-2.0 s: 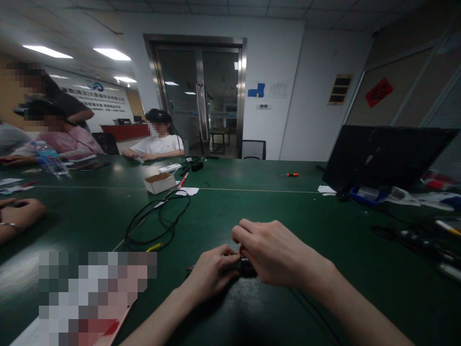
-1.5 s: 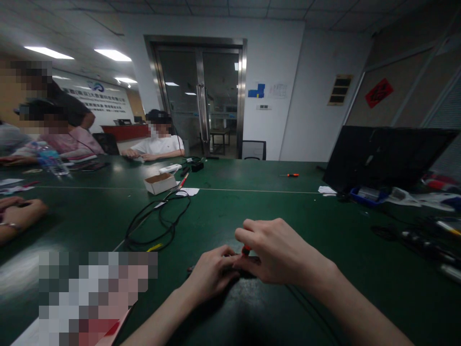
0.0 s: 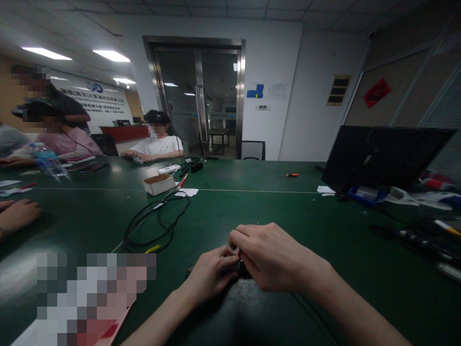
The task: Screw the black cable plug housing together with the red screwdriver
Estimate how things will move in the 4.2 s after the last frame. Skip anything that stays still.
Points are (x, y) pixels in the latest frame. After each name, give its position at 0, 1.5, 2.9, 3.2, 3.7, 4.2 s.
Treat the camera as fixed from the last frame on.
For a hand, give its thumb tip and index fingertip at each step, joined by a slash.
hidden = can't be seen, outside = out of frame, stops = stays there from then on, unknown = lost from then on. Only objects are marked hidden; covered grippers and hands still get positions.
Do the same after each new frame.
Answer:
red and black screwdriver: (238, 251) (244, 248) (246, 249) (243, 245) (245, 249) (247, 244)
right hand: (247, 258)/(238, 254) (236, 249)/(242, 244) (248, 254)/(243, 248) (245, 247)/(243, 244) (244, 256)/(244, 245) (237, 246)/(244, 241)

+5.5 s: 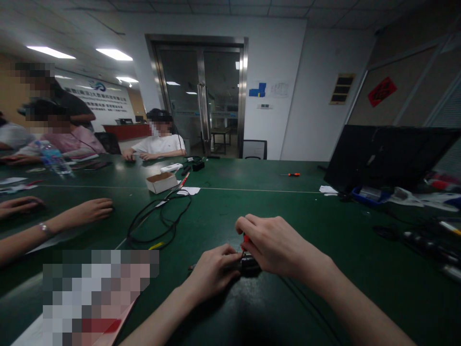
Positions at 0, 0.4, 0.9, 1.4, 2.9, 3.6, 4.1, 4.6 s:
red and black screwdriver: (246, 241) (246, 242) (246, 240) (246, 239) (244, 234) (246, 227) stops
right hand: (247, 241)/(242, 237) (241, 246)/(243, 240) (240, 244)/(243, 237) (246, 245)/(242, 238) (239, 237)/(240, 226) (241, 225)/(241, 210) (242, 212)/(237, 203) (235, 217)/(238, 207)

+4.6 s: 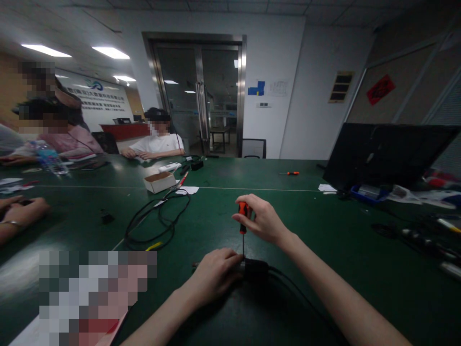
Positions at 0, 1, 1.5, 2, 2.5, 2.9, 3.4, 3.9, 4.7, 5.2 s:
right hand: (234, 216)/(236, 206) (238, 213)/(234, 199) (239, 211)/(243, 207) (236, 212)/(238, 204) (237, 212)/(240, 205) (240, 212)/(238, 204) (238, 212)/(246, 206) (238, 212)/(238, 205) (238, 213)/(244, 204) (238, 213)/(245, 204)

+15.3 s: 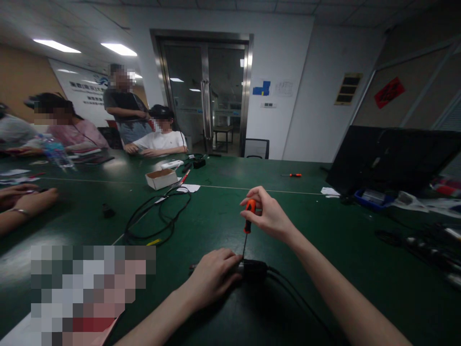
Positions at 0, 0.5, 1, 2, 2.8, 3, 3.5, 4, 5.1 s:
right hand: (241, 213)/(248, 201) (243, 212)/(237, 200) (239, 213)/(249, 201) (239, 214)/(243, 202) (240, 214)/(243, 202) (241, 214)/(238, 201) (240, 213)/(245, 202) stops

